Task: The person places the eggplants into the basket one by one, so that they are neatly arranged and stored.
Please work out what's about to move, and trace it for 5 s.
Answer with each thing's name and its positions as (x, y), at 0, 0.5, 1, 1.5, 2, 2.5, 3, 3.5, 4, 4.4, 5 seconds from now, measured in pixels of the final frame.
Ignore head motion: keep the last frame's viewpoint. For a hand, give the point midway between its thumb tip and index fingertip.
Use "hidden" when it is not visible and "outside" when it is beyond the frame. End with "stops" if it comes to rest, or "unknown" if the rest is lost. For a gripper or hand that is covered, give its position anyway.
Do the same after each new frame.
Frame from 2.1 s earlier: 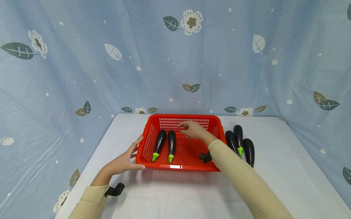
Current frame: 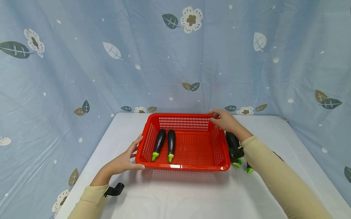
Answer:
right hand: (208, 117) (217, 120) (228, 125) (235, 130) (242, 136) (248, 141) (247, 145) (249, 143) stops

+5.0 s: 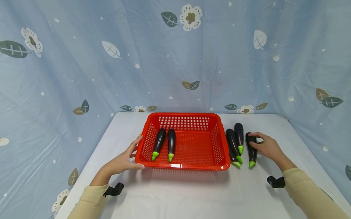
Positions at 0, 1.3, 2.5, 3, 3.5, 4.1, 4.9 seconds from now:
dark purple eggplant with green stem: (252, 148) (244, 140) (225, 130) (215, 129) (207, 130) (197, 132) (189, 138)
right hand: (250, 140) (241, 130) (221, 121) (210, 119) (202, 120) (192, 124) (183, 130)

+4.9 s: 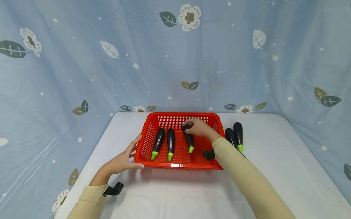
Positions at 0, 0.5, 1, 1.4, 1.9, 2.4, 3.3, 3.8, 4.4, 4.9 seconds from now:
dark purple eggplant with green stem: (189, 137) (184, 142) (182, 145) stops
right hand: (183, 129) (178, 134) (177, 138) (179, 136) (181, 134) (186, 131) (201, 123) (208, 121) (219, 120) (232, 122)

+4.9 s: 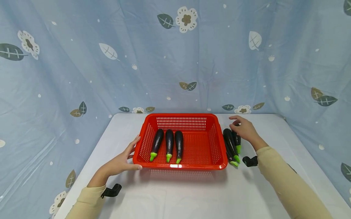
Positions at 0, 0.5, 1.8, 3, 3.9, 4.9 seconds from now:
dark purple eggplant with green stem: (237, 138) (237, 137) (247, 142) (245, 138) (235, 129) (213, 125)
right hand: (230, 122) (237, 126) (245, 135) (244, 130) (233, 121) (209, 117)

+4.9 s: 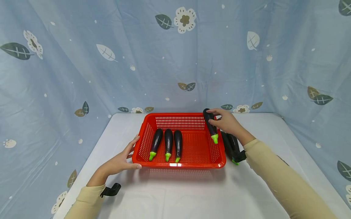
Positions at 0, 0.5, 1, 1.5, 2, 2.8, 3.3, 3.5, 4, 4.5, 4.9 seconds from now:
dark purple eggplant with green stem: (211, 125) (200, 128) (194, 137) (189, 141) (185, 144) stops
right hand: (207, 117) (195, 120) (189, 130) (184, 134) (183, 137) (186, 133) (192, 130) (195, 128) (204, 124) (214, 124) (221, 127)

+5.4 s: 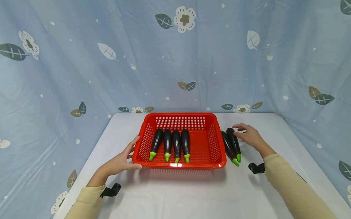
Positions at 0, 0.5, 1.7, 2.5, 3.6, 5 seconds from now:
dark purple eggplant with green stem: (234, 143) (235, 143) (243, 145) (241, 140) (229, 127) (198, 137)
right hand: (233, 131) (232, 135) (242, 137) (241, 132) (227, 119) (193, 128)

